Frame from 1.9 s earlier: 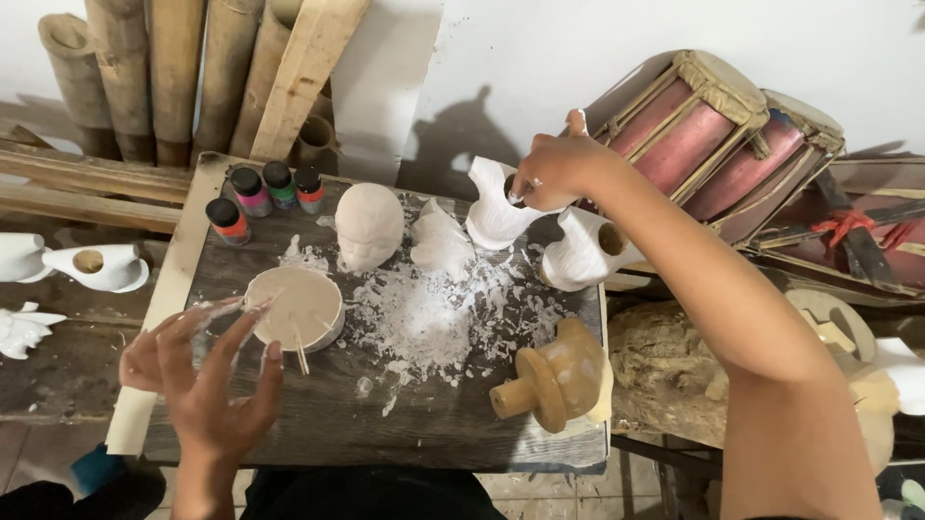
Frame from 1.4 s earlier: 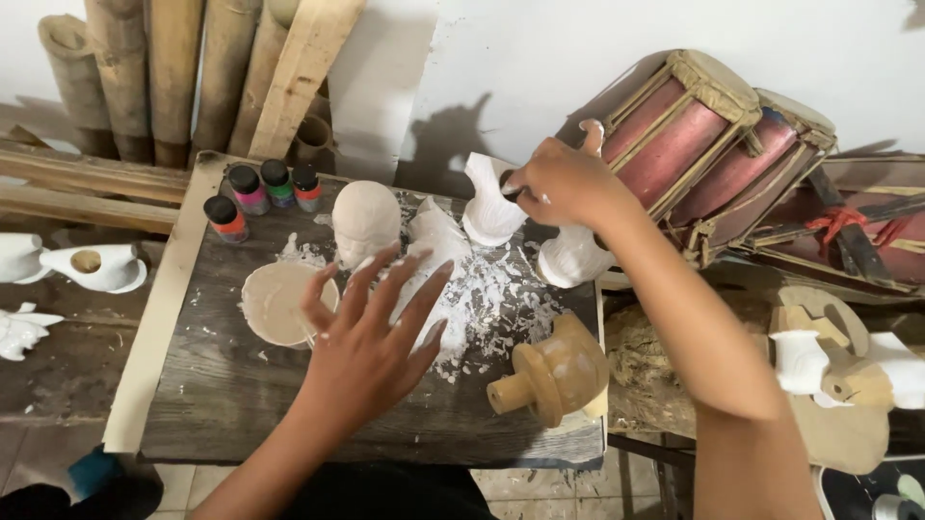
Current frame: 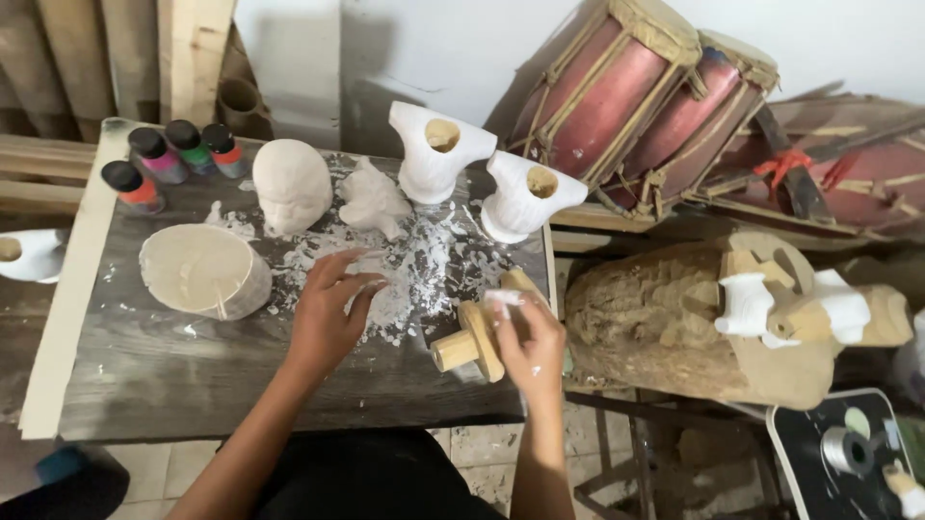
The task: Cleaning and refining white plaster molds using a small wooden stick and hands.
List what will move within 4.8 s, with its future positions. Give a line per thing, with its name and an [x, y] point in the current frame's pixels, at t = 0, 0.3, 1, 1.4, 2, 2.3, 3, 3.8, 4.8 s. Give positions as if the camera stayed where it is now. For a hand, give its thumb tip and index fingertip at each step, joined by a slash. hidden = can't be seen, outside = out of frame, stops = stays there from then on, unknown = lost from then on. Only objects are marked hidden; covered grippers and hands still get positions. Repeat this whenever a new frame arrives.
cup of plaster slurry: [204, 272] [204, 272] [204, 272] [204, 272] [204, 272] [204, 272] [204, 272] [216, 275] [299, 262]
thin plaster-coated wooden stick: [221, 305] [221, 305] [221, 305] [221, 305] [221, 305] [221, 305] [222, 312] [224, 321] [333, 230]
left hand: [376, 280]/[383, 276] [379, 303]/[376, 298] [367, 270]/[372, 267] [380, 274]/[370, 267] [347, 252]/[357, 237] [370, 261]/[365, 254] [248, 330]/[268, 316] [171, 250]/[163, 252] [262, 236]/[252, 242]
right hand: [500, 306]/[494, 296] [430, 300]/[438, 310] [379, 263]/[388, 296] [408, 244]/[392, 256] [399, 241]/[383, 253] [388, 234]/[373, 264] [306, 243]/[317, 250] [253, 267]/[275, 287] [343, 248]/[348, 236]

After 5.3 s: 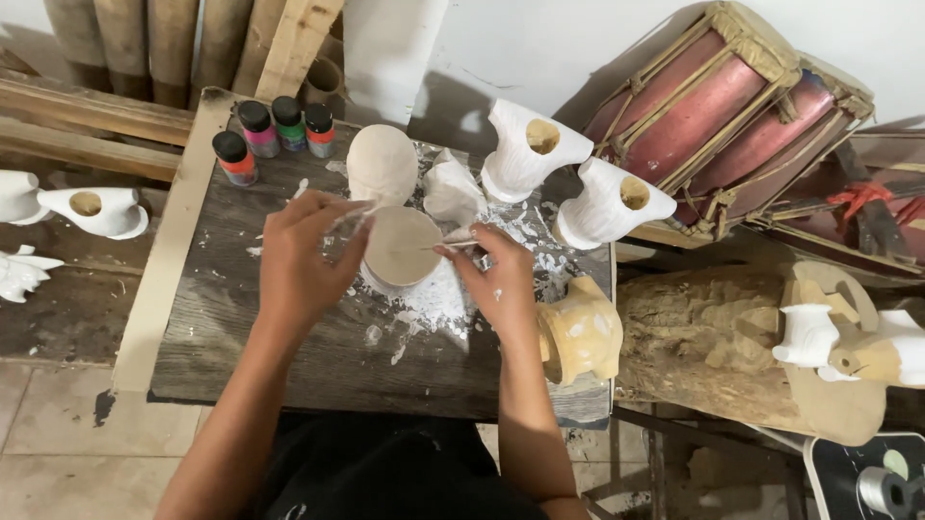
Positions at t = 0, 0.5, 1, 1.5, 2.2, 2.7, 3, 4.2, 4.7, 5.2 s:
thin plaster-coated wooden stick: [449, 244] [432, 241] [415, 238] [453, 246] [556, 205] [583, 182] [562, 196] [575, 187] stops
left hand: [374, 223]/[372, 210] [426, 238]/[432, 224] [380, 215]/[377, 202] [355, 215]/[343, 193] [341, 216]/[327, 183] [326, 221]/[317, 192] [349, 230]/[329, 201] [433, 263]/[468, 249] [467, 253]/[501, 229] [483, 233]/[490, 198]
right hand: [439, 245]/[454, 243] [416, 248]/[428, 240] [412, 243]/[414, 235] [505, 240]/[499, 228] [626, 221]/[621, 219] [639, 193]/[634, 195] [606, 204]/[605, 217] [623, 212]/[610, 207] [624, 208]/[611, 210] [628, 210]/[619, 212]

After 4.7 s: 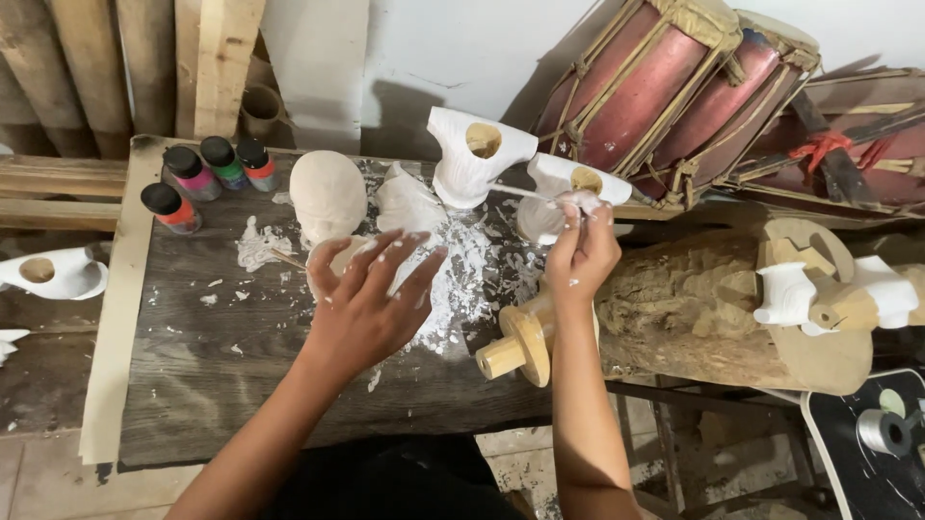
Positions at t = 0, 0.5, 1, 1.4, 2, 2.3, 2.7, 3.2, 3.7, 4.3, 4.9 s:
thin plaster-coated wooden stick: [526, 194] [528, 195] [530, 189] [530, 186] [507, 199] [506, 201] [524, 190] [511, 197] [511, 199] [528, 183] [525, 195]
left hand: [419, 280]/[446, 254] [434, 257]/[433, 222] [429, 256]/[428, 222] [429, 257]/[428, 223] [431, 257]/[426, 225] [429, 257]/[425, 227] stops
right hand: [577, 207]/[564, 211] [581, 209]/[572, 212] [580, 207]/[569, 206] [572, 205]/[562, 206] [543, 212]/[535, 224] [539, 213]/[532, 224] [570, 212]/[561, 220] [553, 211]/[547, 228] [551, 211]/[544, 220] [585, 218]/[576, 217] [570, 218]/[560, 226]

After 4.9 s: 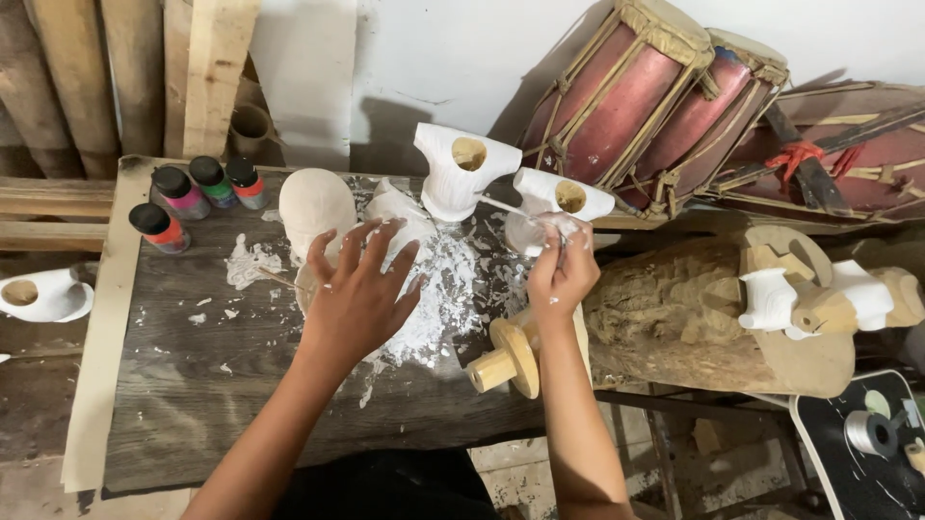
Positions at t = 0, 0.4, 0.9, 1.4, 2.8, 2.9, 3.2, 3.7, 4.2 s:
thin plaster-coated wooden stick: [510, 208] [510, 202] [505, 214] [507, 216] hidden hidden [463, 276] [470, 264] [462, 284]
left hand: [416, 272]/[411, 247] [415, 274]/[410, 248] [414, 276]/[408, 251] [416, 276]/[410, 250] [407, 276]/[404, 234] [406, 276]/[406, 234] [398, 283]/[402, 239] [395, 287]/[407, 230] [323, 347]/[358, 290]
right hand: [555, 230]/[546, 238] [560, 227]/[550, 231] [548, 229]/[544, 242] [553, 229]/[544, 239] [483, 279]/[489, 285] [483, 282]/[488, 289] [482, 289]/[482, 287] [503, 270]/[491, 269] [508, 313]/[510, 298]

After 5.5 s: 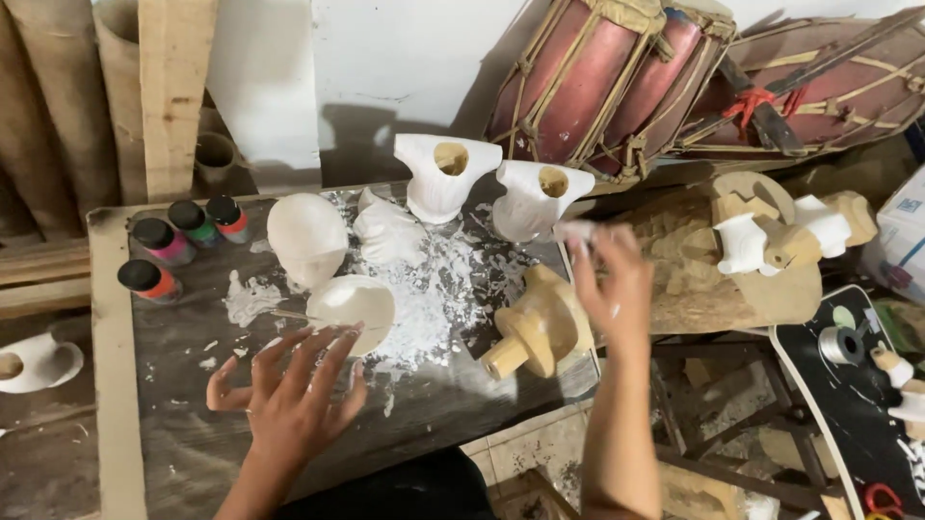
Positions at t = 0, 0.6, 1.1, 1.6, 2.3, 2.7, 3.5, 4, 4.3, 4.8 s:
white plaster-coated torso figure: [539, 198] [525, 198] [525, 201] [541, 208] [450, 256] [439, 278] [427, 281] [442, 285] stops
thin plaster-coated wooden stick: [369, 321] [369, 321] [369, 321] [369, 321] [369, 321] [369, 321] [369, 321] [369, 321] [368, 340] [352, 350]
left hand: [351, 354]/[358, 334] [391, 356]/[388, 331] [394, 350]/[395, 330] [390, 357]/[390, 339] [381, 368]/[379, 346] [357, 384]/[360, 360] [337, 394]/[343, 364] [334, 391]/[341, 366] stops
right hand: [580, 241]/[569, 224] [561, 184]/[548, 195] [569, 196]/[543, 193] [576, 211]/[561, 207] [498, 252]/[489, 257] [477, 271]/[462, 278] [460, 287]/[451, 284] [389, 355]/[386, 332] [380, 339]/[392, 333] [377, 349]/[371, 340]

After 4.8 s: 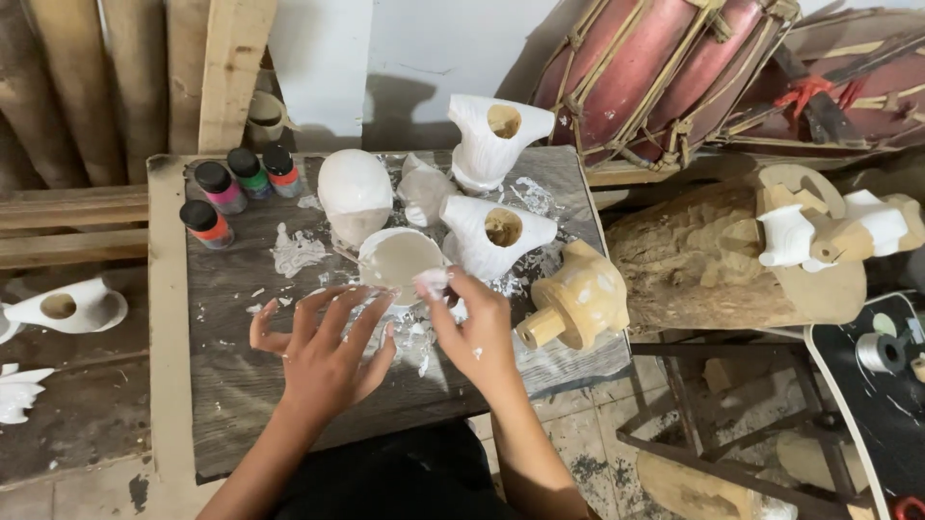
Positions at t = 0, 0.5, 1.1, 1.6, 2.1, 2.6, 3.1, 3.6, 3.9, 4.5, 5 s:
thin plaster-coated wooden stick: [412, 283] [402, 282] [546, 276] [507, 291] [537, 290] [513, 298] [531, 298] [529, 298] [545, 292] [547, 294] [554, 291]
left hand: [385, 323]/[396, 297] [381, 317]/[384, 296] [386, 316]/[391, 296] [382, 315]/[389, 294] [387, 322]/[402, 294] [389, 321]/[405, 295] [399, 321]/[415, 295] [413, 321]/[425, 299] [419, 321]/[428, 302] [441, 317]/[454, 296] [452, 319]/[466, 297]
right hand: [430, 291]/[425, 282] [433, 288]/[418, 274] [613, 299]/[605, 294] [565, 316]/[557, 307] [606, 331]/[599, 325] [570, 328]/[564, 326] [605, 341]/[597, 337] [584, 319]/[579, 318] [612, 324]/[608, 320] [596, 311]/[587, 308] [609, 312]/[599, 308]

